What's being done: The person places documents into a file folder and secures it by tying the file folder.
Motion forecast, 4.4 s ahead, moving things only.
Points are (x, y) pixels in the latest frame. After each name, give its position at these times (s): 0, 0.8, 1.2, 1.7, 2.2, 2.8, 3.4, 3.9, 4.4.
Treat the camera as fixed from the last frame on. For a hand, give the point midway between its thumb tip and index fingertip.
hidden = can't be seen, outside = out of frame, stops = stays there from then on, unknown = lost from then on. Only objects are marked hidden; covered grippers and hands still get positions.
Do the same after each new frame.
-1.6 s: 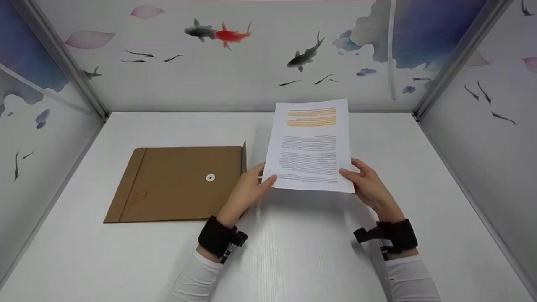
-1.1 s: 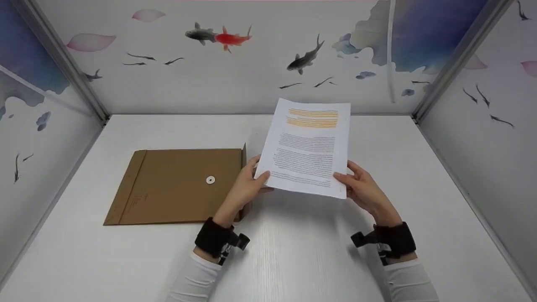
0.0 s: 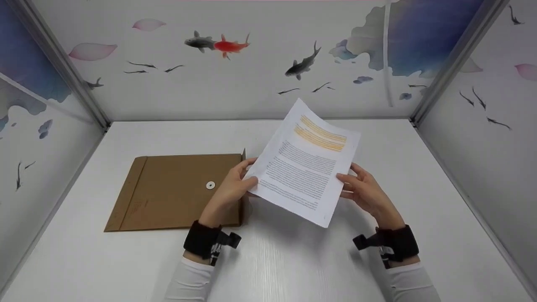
stack of printed white documents: (304, 163) (304, 174) (305, 178) (307, 175) (313, 170) (315, 166) (309, 168) (304, 173) (298, 178)
left hand: (264, 170) (256, 171) (255, 173) (256, 165) (265, 166) (268, 167) (278, 175) (273, 175) (267, 176)
right hand: (340, 168) (351, 166) (352, 165) (359, 162) (365, 160) (368, 159) (363, 161) (358, 165) (353, 174)

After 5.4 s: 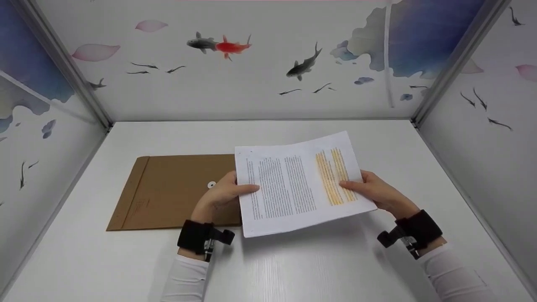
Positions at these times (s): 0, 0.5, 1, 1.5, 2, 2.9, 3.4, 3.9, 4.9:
stack of printed white documents: (302, 184) (299, 175) (301, 175) (300, 178) (295, 180) (285, 181) (271, 182) (256, 182) (259, 180)
left hand: (265, 181) (252, 176) (245, 183) (245, 195) (241, 194) (239, 189) stops
right hand: (340, 182) (338, 176) (340, 175) (338, 178) (334, 184) (325, 187) (312, 185) (295, 185) (269, 184)

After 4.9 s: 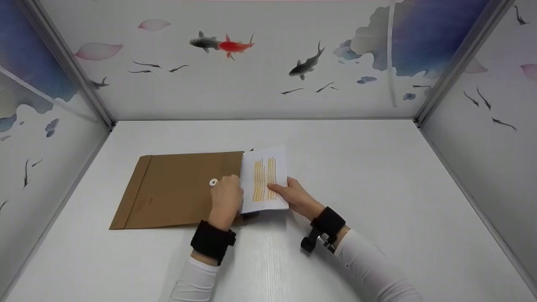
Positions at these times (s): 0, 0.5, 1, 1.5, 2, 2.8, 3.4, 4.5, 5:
stack of printed white documents: (262, 180) (259, 179) (257, 180) (256, 181) (257, 182) (252, 182) (250, 181) (244, 179) (242, 176)
right hand: (272, 183) (265, 183) (261, 182) (263, 181) (273, 184) (263, 184) (258, 187) (247, 190) (243, 189)

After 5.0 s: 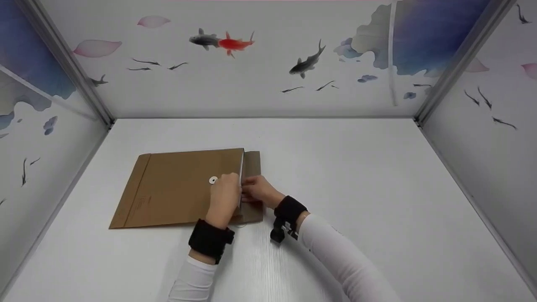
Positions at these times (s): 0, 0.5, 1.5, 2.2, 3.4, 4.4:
left hand: (242, 187) (242, 187) (240, 186) (243, 190) (232, 196) (236, 174)
right hand: (243, 188) (241, 189) (239, 188) (255, 186) (246, 211) (243, 217)

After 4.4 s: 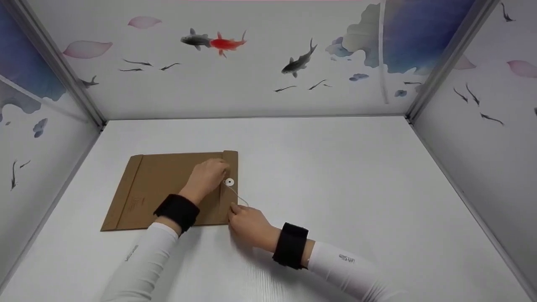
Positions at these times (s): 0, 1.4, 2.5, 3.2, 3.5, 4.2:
brown string-tie file folder: (175, 190) (203, 195) (251, 212) (271, 214) (277, 211) (282, 211)
left hand: (230, 173) (248, 168) (262, 171) (266, 178) unknown
right hand: (237, 216) (272, 210) (301, 184) (304, 170) stops

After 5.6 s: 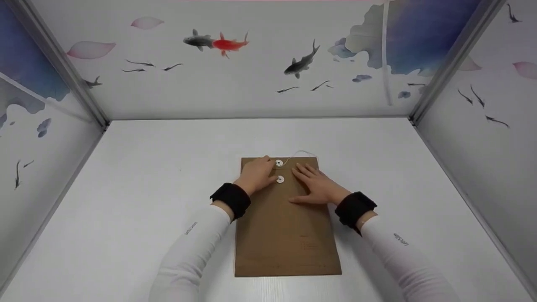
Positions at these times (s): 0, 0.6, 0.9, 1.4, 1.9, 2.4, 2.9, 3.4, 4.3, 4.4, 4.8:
left hand: (280, 171) (287, 169) (286, 168) (284, 174) (277, 180) (273, 193) (270, 206) (276, 222) (294, 230) (294, 231) (284, 207)

